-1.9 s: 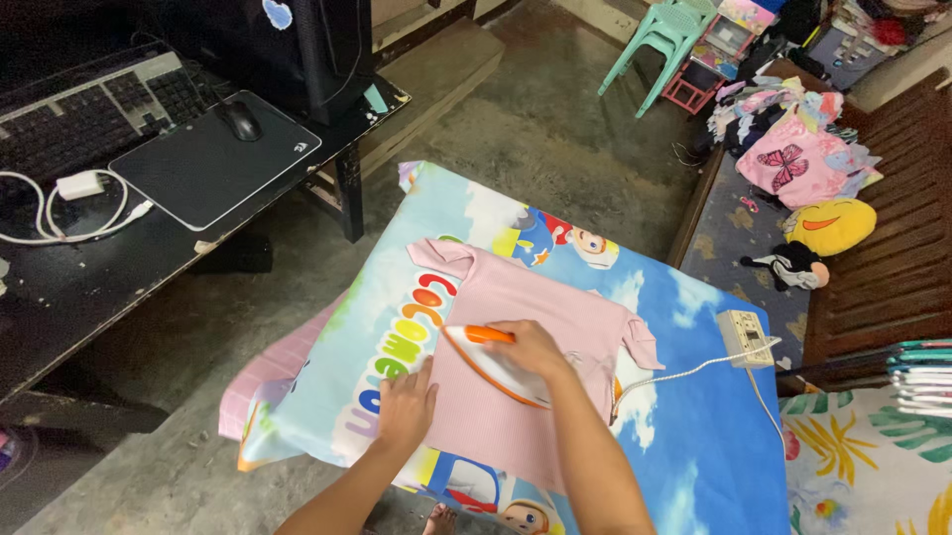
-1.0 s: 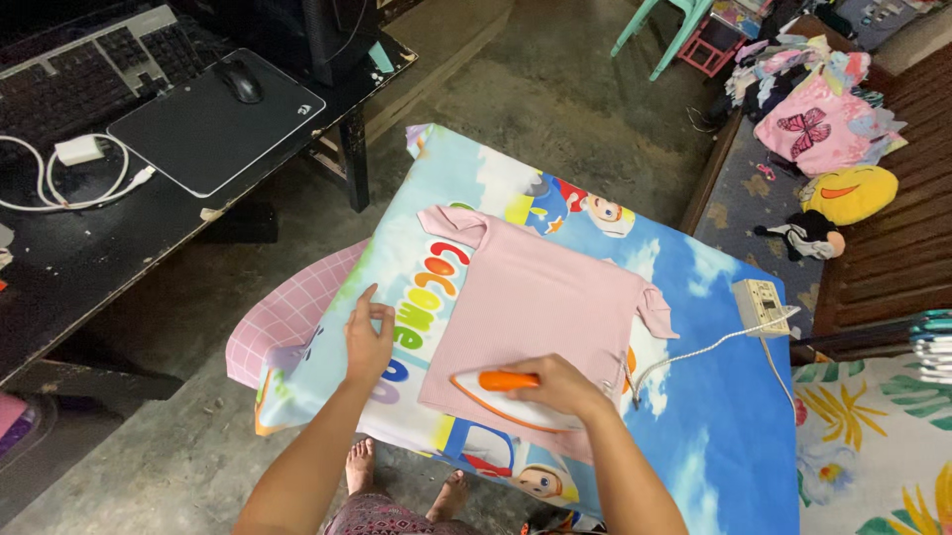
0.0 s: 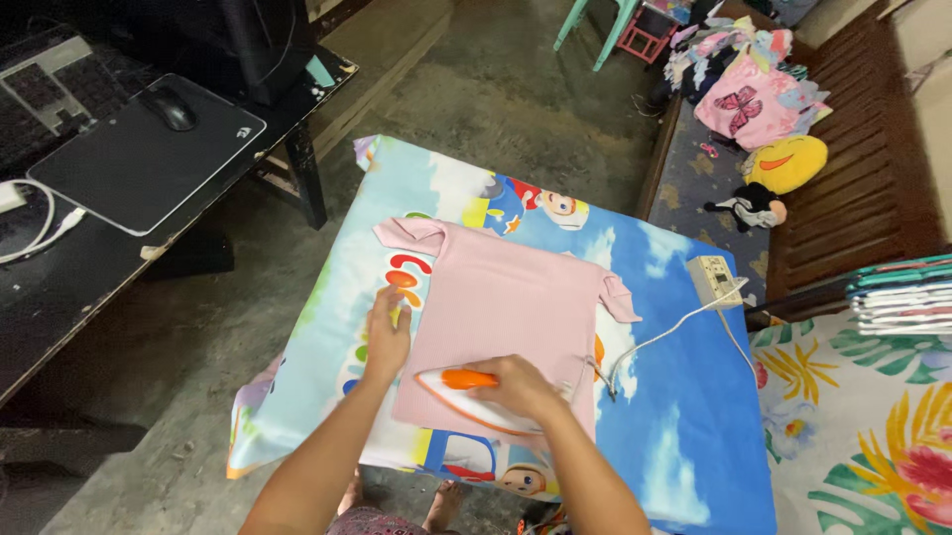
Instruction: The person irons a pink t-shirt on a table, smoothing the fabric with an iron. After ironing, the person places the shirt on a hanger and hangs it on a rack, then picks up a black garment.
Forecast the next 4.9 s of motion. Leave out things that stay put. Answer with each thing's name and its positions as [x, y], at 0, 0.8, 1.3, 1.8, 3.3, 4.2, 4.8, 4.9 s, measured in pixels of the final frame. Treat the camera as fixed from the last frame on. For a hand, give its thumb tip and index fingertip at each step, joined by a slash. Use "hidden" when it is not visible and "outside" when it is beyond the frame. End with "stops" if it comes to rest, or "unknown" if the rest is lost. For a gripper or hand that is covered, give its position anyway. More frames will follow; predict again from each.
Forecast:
orange and white iron: [478, 398] [524, 366] [559, 357] [576, 352] [524, 375] [440, 324] [431, 313] [431, 328]
left hand: [406, 311]/[395, 287] [456, 372]/[457, 340] [495, 359]/[493, 323] [510, 352]/[508, 317] [470, 331]/[470, 296] [374, 312]/[381, 288] [353, 298]/[360, 277] [350, 293]/[355, 273]
right hand: [475, 396]/[468, 369] [523, 344]/[528, 328] [565, 330]/[574, 328] [585, 325]/[594, 329] [530, 349]/[541, 340] [442, 291]/[455, 293] [428, 281]/[442, 278] [431, 298]/[443, 290]

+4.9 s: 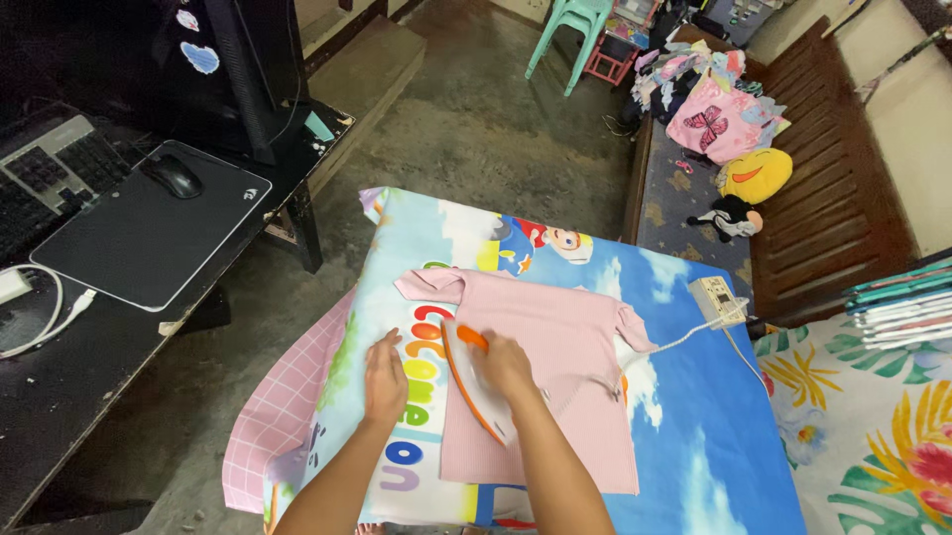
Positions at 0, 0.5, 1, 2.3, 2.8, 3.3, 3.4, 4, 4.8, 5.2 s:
orange and white iron: [476, 376] [474, 410] [490, 457] [620, 413] [678, 422] [773, 373] [764, 365] [740, 393] stops
pink t-shirt: [541, 369] [541, 369] [541, 369] [541, 369] [541, 369] [541, 369] [541, 369] [537, 376] [520, 363] [567, 342]
left hand: [392, 351]/[395, 330] [388, 337]/[392, 323] [435, 325]/[437, 312] [577, 396]/[574, 365] [612, 395]/[609, 361] [645, 411]/[641, 376] [648, 412]/[643, 376] [653, 414]/[644, 394] [576, 405]/[566, 390] [676, 368]/[675, 348]
right hand: [473, 346]/[482, 336] [470, 389]/[475, 374] [496, 460]/[482, 433] [633, 385]/[641, 376] [692, 395]/[695, 387] [802, 365]/[813, 381] [790, 362]/[798, 379] [749, 400]/[754, 411] [570, 444]/[587, 418] [600, 403]/[604, 381]

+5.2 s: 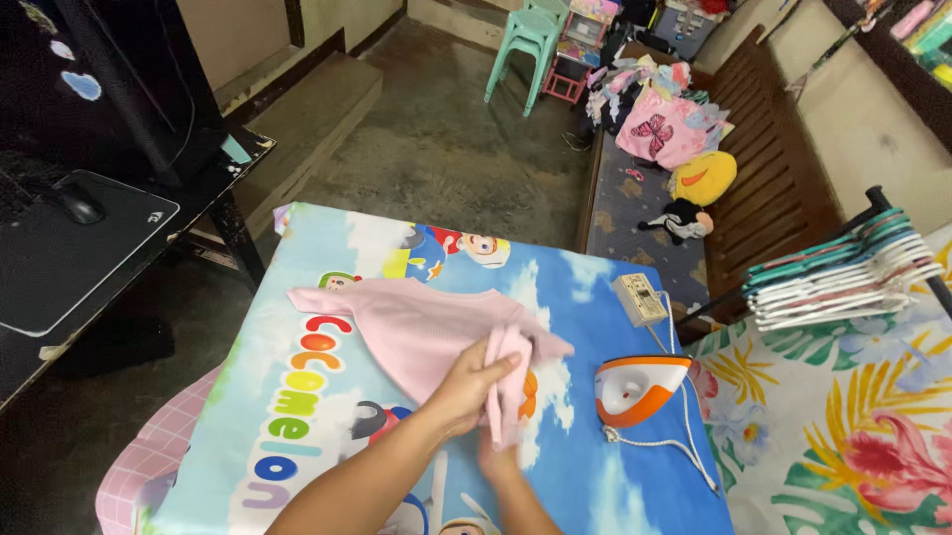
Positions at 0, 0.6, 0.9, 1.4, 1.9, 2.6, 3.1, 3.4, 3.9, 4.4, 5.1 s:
pink t-shirt: [443, 342] [444, 347] [473, 249] [448, 328] [475, 248] [452, 339] [448, 353] stops
left hand: [510, 357]/[518, 339] [405, 327]/[410, 314] [399, 229]/[408, 216] [372, 371]/[375, 370] [405, 225]/[399, 215] [358, 392]/[358, 388] [352, 434]/[342, 398] [382, 342]/[369, 315] [384, 284]/[389, 272] [448, 348]/[446, 316] [470, 394]/[465, 357]
right hand: [481, 403]/[488, 381] [534, 351]/[517, 344] [535, 275]/[536, 255] [518, 435]/[516, 412] [560, 261]/[561, 240] [516, 440]/[512, 424] [523, 484]/[525, 468] [526, 350]/[529, 337] [518, 319]/[524, 307] [474, 352]/[498, 325] [613, 439]/[651, 437]

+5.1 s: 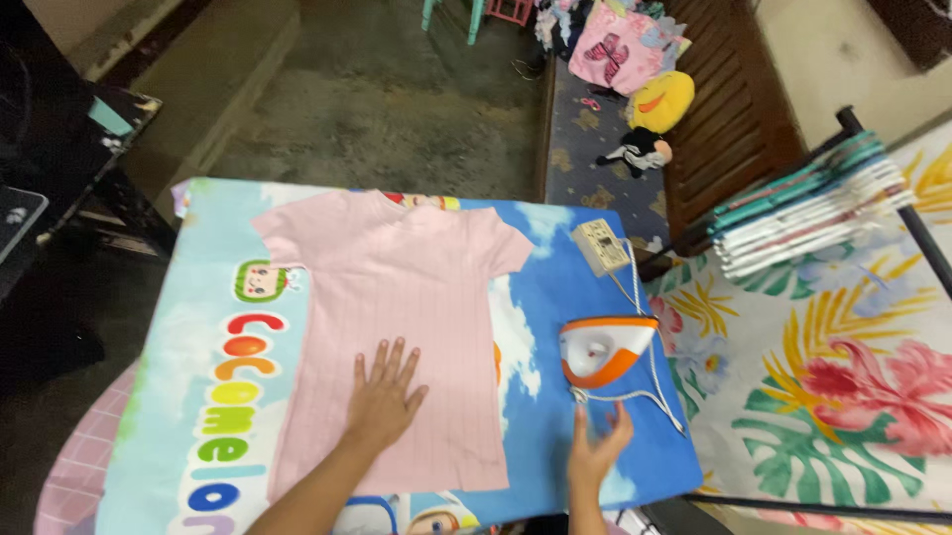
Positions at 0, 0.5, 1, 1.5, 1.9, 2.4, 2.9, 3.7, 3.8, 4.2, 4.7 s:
orange and white iron: [602, 348] [602, 333] [464, 413] [456, 349] [466, 385] [470, 407] [468, 351] [441, 395] [434, 387] [388, 347] [353, 321]
left hand: [424, 389]/[415, 349] [400, 389]/[401, 360] [371, 406]/[367, 363] [380, 393]/[376, 352] [400, 377]/[399, 338] [408, 354]/[404, 321] [410, 355]/[412, 319] [362, 346]/[357, 307] [347, 348]/[342, 311] [304, 354]/[301, 320] [270, 352]/[269, 318]
right hand: [579, 414]/[617, 406] [594, 366]/[607, 359] [468, 400]/[481, 373] [459, 331]/[464, 307] [476, 372]/[478, 344] [478, 393]/[485, 362] [474, 338]/[482, 312] [444, 383]/[450, 353] [433, 372]/[440, 344] [385, 332]/[388, 302] [346, 300]/[353, 275]

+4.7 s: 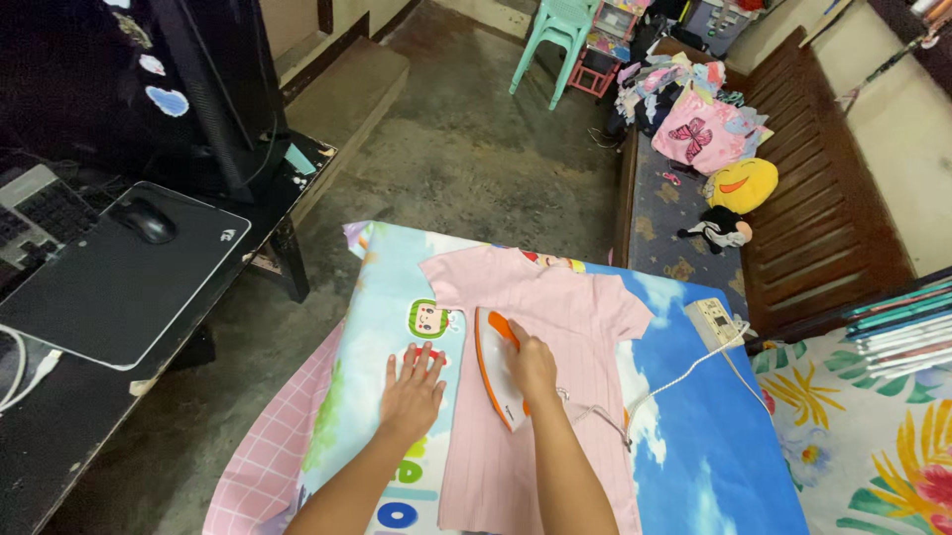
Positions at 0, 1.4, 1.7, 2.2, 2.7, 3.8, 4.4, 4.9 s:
orange and white iron: [500, 363] [482, 389] [491, 406] [494, 445] [477, 440] [458, 490] [469, 531] outside
left hand: [442, 385]/[439, 353] [464, 445]/[453, 424] [462, 450]/[452, 442] [453, 518]/[440, 479] [448, 526]/[428, 517] [389, 423]/[383, 409] [384, 391]/[378, 379] [392, 392]/[394, 386]
right hand: [510, 344]/[513, 321] [489, 366]/[491, 340] [497, 385]/[495, 357] [505, 431]/[498, 397] [489, 425]/[486, 390] [469, 474]/[467, 437] [476, 521]/[464, 480] outside/[472, 505]

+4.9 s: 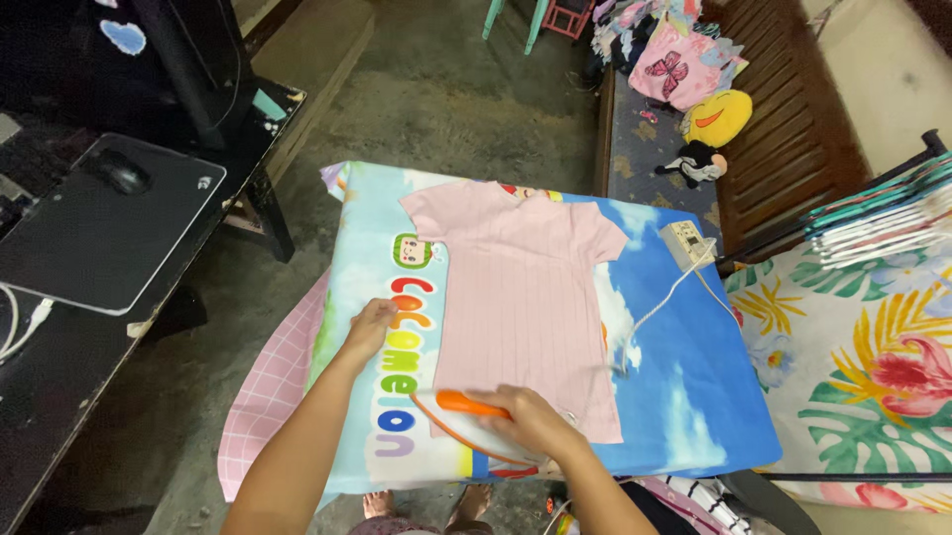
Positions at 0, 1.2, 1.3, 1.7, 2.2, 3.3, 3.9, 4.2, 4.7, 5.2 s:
orange and white iron: [476, 424] [498, 358] [492, 344] [509, 314] [515, 285] [594, 301] [595, 320] [597, 322] [583, 322] [594, 358]
left hand: [393, 311]/[394, 308] [445, 337]/[436, 312] [446, 335]/[439, 310] [469, 335]/[473, 313] [504, 345]/[501, 314] [515, 349]/[507, 316] [604, 438]/[610, 426] [620, 434]/[622, 429] [626, 466]/[638, 435] [524, 368]/[523, 352]
right hand: [488, 424]/[469, 393] [504, 346]/[506, 315] [502, 334]/[502, 303] [515, 304]/[516, 279] [519, 275]/[516, 250] [599, 289]/[598, 270] [602, 305]/[592, 286] [600, 305]/[593, 287] [584, 307]/[576, 291] [594, 349]/[581, 333]

